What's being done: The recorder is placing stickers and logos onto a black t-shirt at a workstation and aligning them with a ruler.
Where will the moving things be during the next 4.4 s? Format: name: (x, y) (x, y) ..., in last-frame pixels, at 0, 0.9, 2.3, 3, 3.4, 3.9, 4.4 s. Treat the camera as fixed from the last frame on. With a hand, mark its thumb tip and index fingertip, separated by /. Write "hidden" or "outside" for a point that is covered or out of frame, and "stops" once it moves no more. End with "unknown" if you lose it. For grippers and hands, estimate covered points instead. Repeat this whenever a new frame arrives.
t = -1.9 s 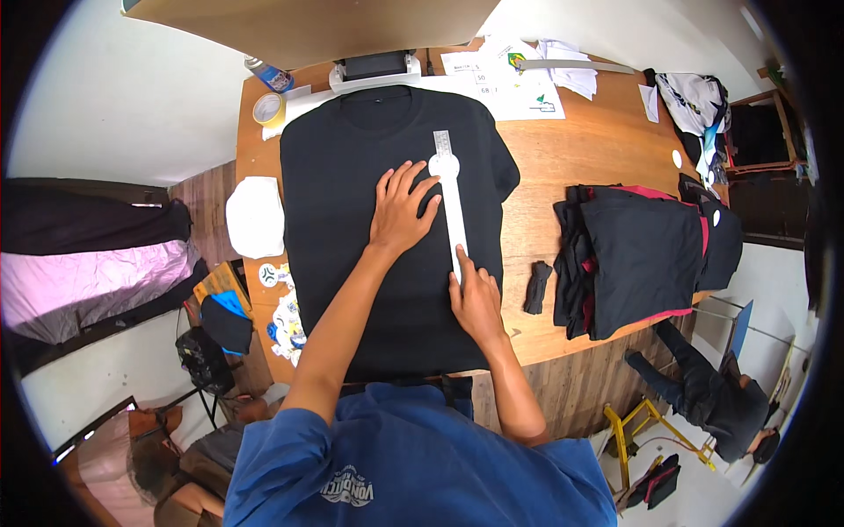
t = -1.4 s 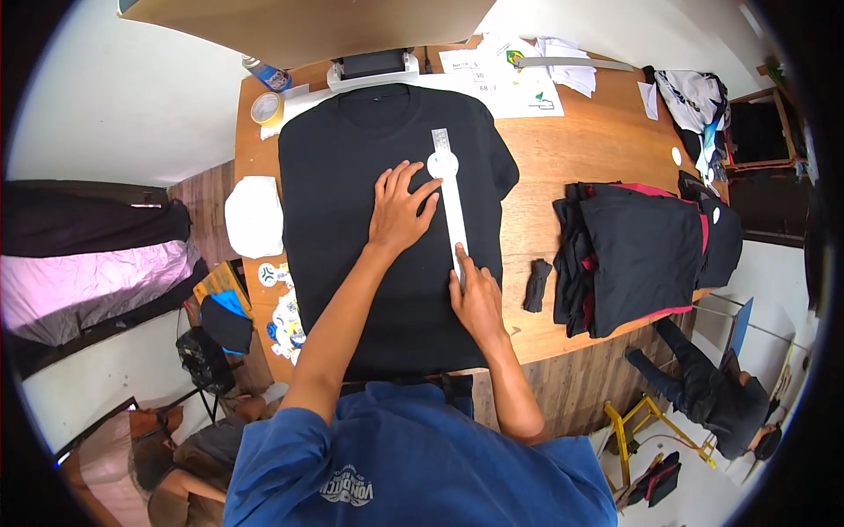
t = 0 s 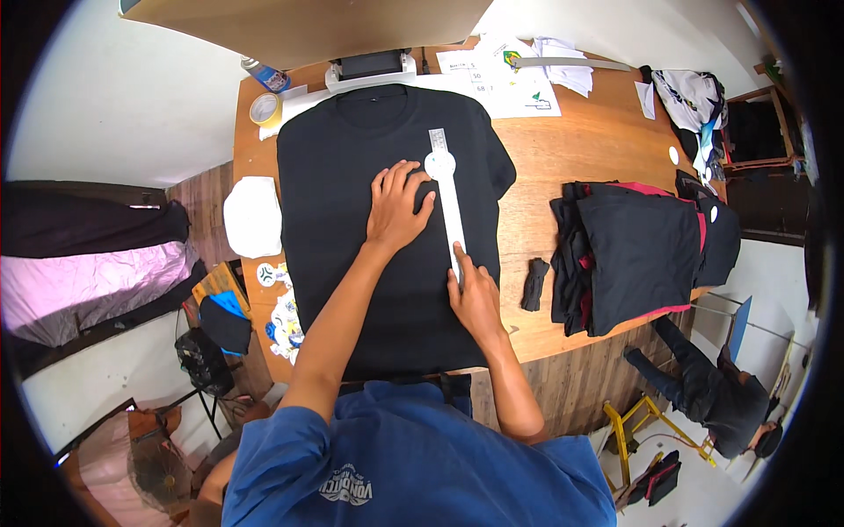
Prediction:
left hand: (425, 191)/(421, 179) (448, 190)/(448, 179) (428, 188)/(421, 155) (438, 195)/(425, 154) (437, 193)/(422, 148) (436, 192)/(435, 158) (434, 190)/(434, 156)

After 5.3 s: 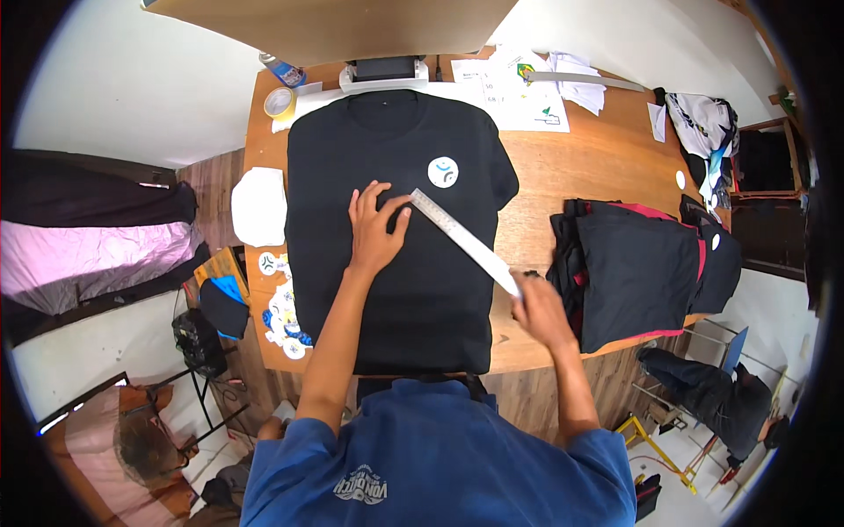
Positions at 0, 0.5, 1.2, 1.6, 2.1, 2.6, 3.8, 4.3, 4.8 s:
metal ruler: (471, 245) (497, 205) (496, 200) (495, 198) (495, 200) (470, 249) (442, 210) stops
left hand: (402, 208)/(402, 195) (419, 223)/(419, 201) unknown
right hand: (511, 294)/(510, 269) (553, 219)/(545, 203) (552, 213)/(545, 196) (552, 211)/(545, 195) (553, 212)/(545, 195) (509, 305)/(500, 278) (433, 276)/(442, 247) stops

